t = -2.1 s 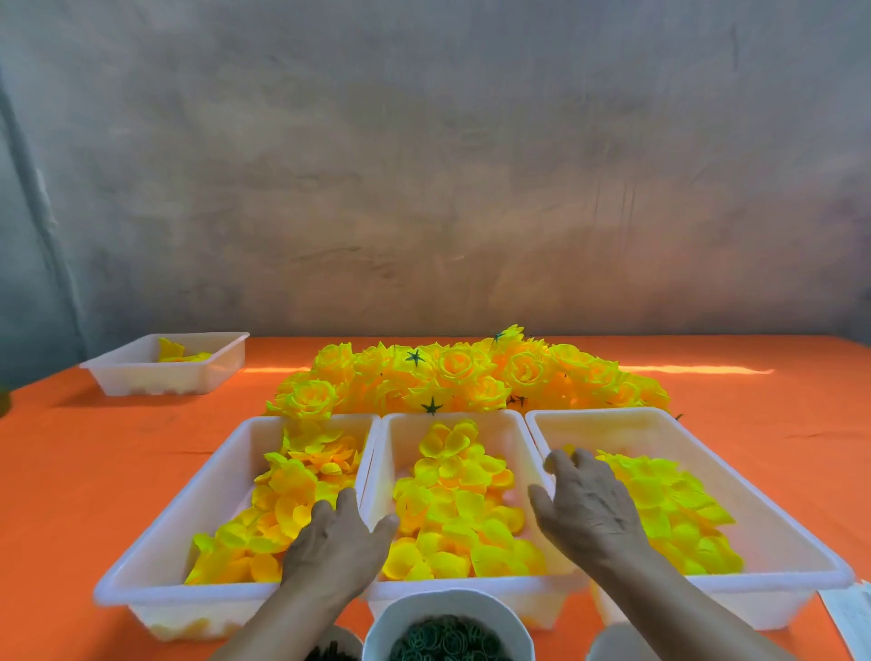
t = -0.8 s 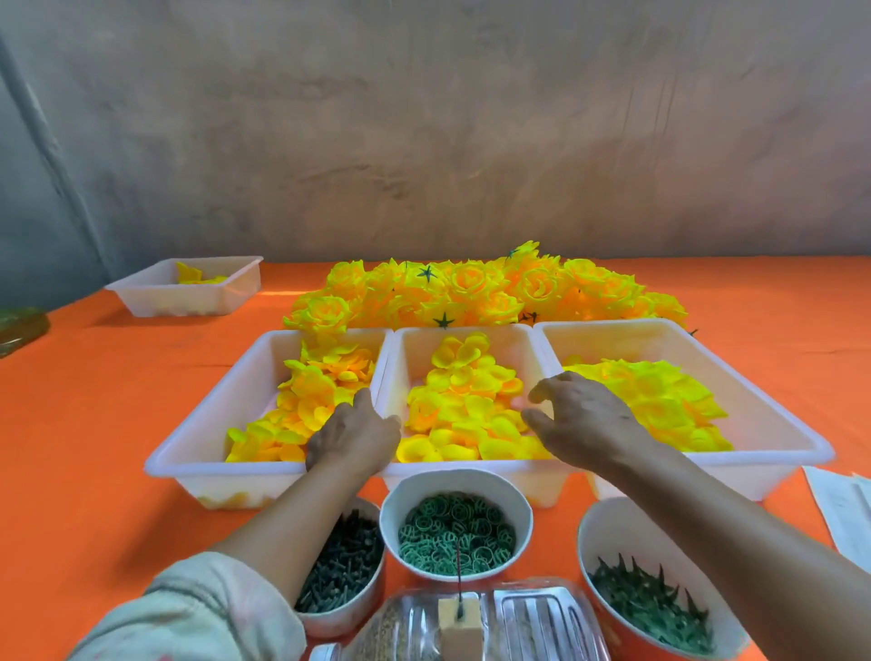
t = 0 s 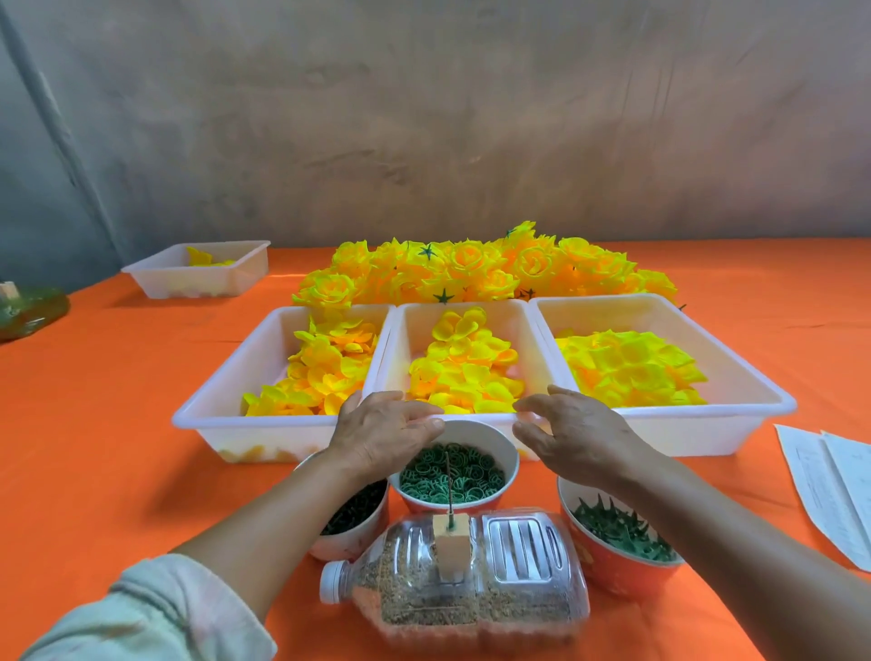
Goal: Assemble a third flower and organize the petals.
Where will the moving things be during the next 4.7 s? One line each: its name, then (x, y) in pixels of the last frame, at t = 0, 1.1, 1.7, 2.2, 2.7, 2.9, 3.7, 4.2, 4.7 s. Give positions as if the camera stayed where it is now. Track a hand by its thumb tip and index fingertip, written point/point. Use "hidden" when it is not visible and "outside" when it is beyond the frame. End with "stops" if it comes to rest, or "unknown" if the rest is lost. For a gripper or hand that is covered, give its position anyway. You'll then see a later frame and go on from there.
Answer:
left hand: (442, 413)/(442, 408) (444, 408)/(444, 415) (435, 396)/(438, 416) (351, 361)/(362, 355) (309, 369)/(311, 371) (300, 359)/(302, 351) (334, 374)/(350, 371) (349, 380)/(357, 387) (350, 379)/(358, 388)
right hand: (513, 416)/(509, 400) (508, 408)/(512, 406) (504, 398)/(506, 395) (484, 368)/(485, 375) (469, 377)/(476, 373) (470, 377)/(477, 374) (468, 379)/(468, 376) (330, 446)/(331, 455) (329, 473)/(331, 477)

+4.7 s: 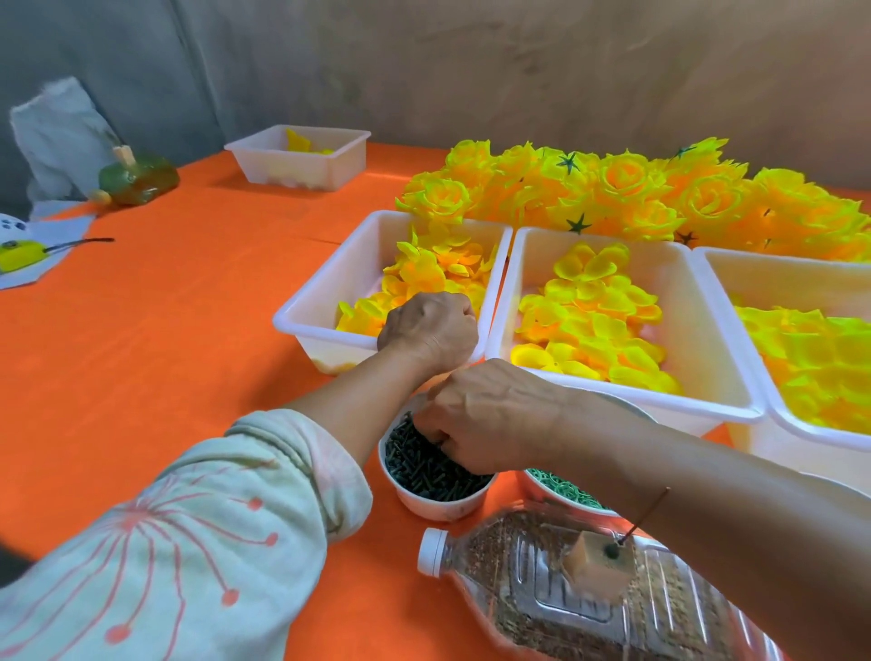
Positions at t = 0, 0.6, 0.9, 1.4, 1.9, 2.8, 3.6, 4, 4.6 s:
small green plastic peg: hidden (618, 405) (683, 433) (678, 459) (680, 469) (625, 533) (628, 535) (639, 524) (728, 404)
right hand: (434, 424)/(433, 427) (613, 396)/(614, 408) (699, 441)/(667, 457) (682, 463)/(672, 477) (685, 488)/(674, 488) (626, 537)/(627, 539) (634, 544)/(633, 545) (641, 541)/(637, 531) (729, 445)/(713, 419)

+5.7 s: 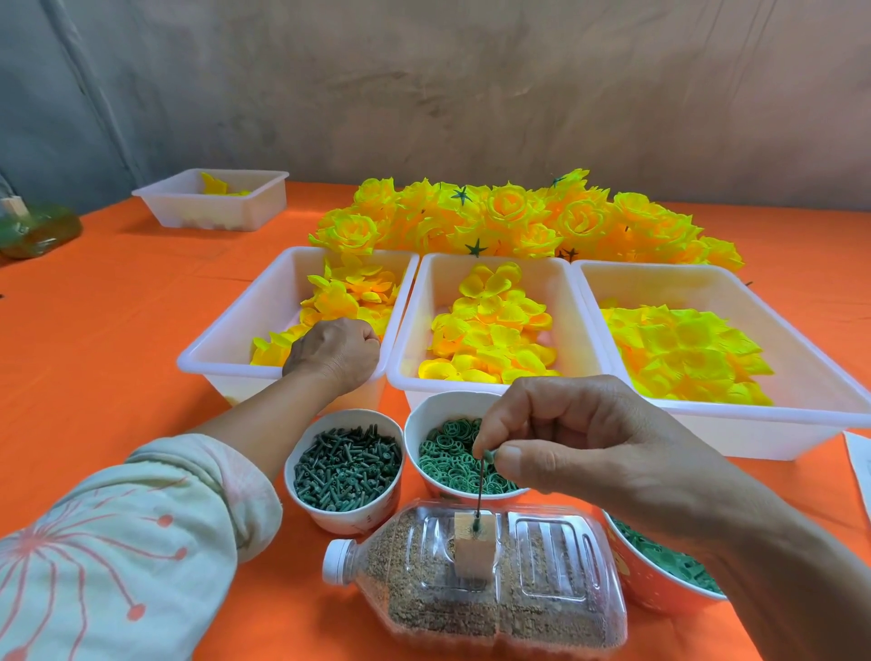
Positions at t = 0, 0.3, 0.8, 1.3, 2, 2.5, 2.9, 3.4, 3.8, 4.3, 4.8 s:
small green plastic peg: (489, 458) (487, 456) (485, 456) (493, 436) (495, 436) (496, 436) (490, 437) (482, 483) (476, 515) stops
left hand: (362, 339)/(367, 353) (360, 339)/(367, 356) (361, 339)/(366, 356) (362, 337)/(366, 353) (359, 339)/(365, 355) (360, 339)/(367, 353) (361, 339)/(367, 354) (361, 340)/(367, 355) (361, 340)/(367, 356) (360, 338)/(366, 353) (364, 337)/(375, 337)
right hand: (499, 466)/(483, 467) (498, 463)/(486, 469) (496, 461)/(481, 464) (487, 446)/(497, 459) (496, 453)/(478, 461) (484, 461)/(463, 460) (480, 460)/(473, 468) (464, 515)/(455, 490) (476, 500)/(472, 489) (489, 351)/(477, 357) (469, 352)/(487, 377)

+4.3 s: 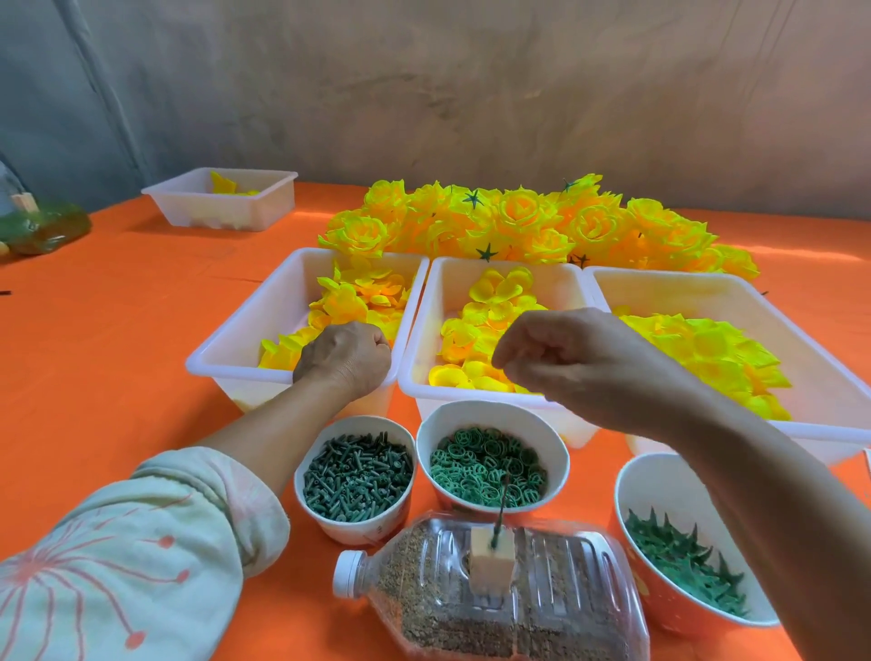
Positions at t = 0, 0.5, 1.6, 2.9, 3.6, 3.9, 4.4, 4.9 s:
yellow fabric petal piece: hidden hidden (310, 323) (493, 422) (497, 486) (499, 495) stops
left hand: (371, 345)/(376, 360) (375, 344)/(386, 344) (313, 315)/(306, 315) (495, 410)/(494, 380) (493, 492)/(516, 429) (503, 503)/(536, 439) (502, 510)/(541, 450) (505, 516)/(545, 456)
right hand: (507, 363)/(495, 369) (483, 361)/(500, 387) (492, 361)/(496, 386) (505, 394)/(508, 353) (522, 459)/(514, 443) (532, 477)/(526, 462) (536, 477)/(529, 465) (542, 484)/(530, 470)

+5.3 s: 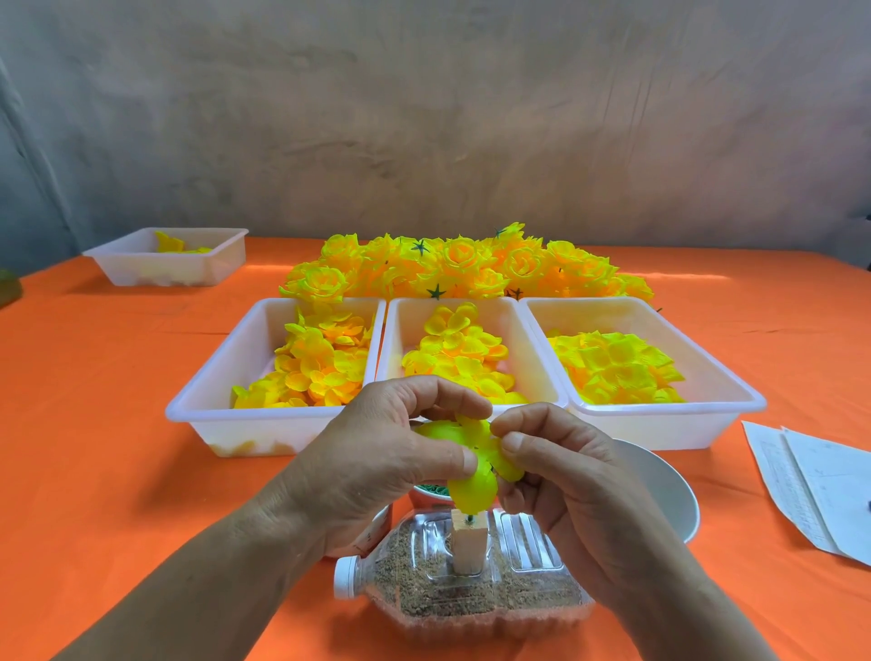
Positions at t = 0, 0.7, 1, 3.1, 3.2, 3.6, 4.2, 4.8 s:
yellow fabric petal piece: (472, 459) (470, 467) (470, 500) hidden hidden hidden hidden (471, 517)
left hand: (476, 474)/(499, 419) (474, 487)/(496, 433) (466, 520)/(484, 475) unknown
right hand: (495, 451)/(492, 440) (485, 460)/(487, 447) (490, 487)/(481, 486) unknown

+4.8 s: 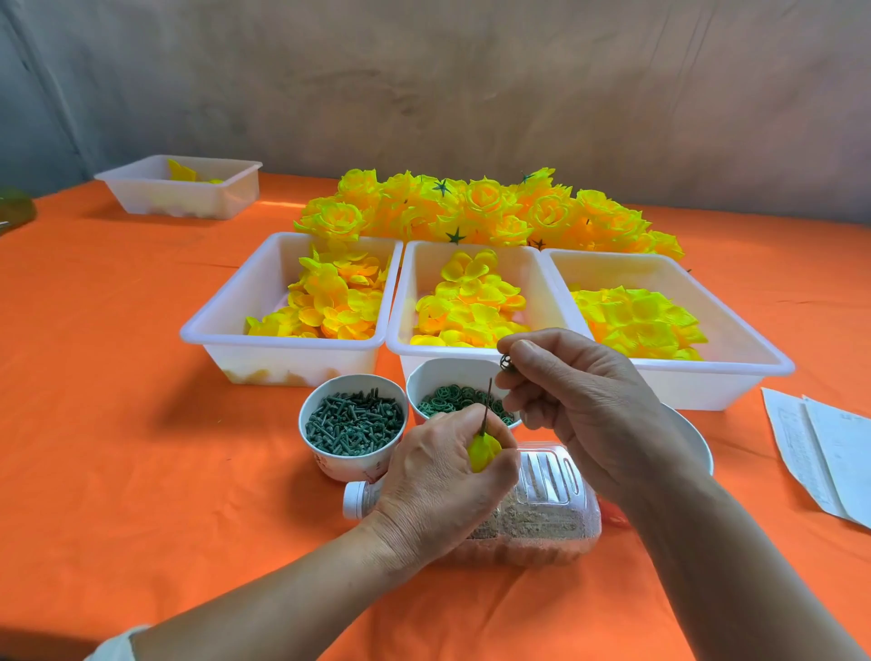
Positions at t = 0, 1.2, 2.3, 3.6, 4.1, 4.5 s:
small green plastic ring: (506, 361) (491, 382) (490, 382) (482, 428) (481, 434) (480, 439)
left hand: (519, 449)/(509, 449) (516, 451)/(528, 453) (514, 453)/(515, 458) (523, 441)/(490, 409) (526, 441)/(484, 419) unknown
right hand: (517, 349)/(500, 353) (495, 398)/(490, 368) (484, 396)/(488, 376) (485, 421)/(474, 399) (475, 437)/(466, 428) (480, 438)/(470, 423)

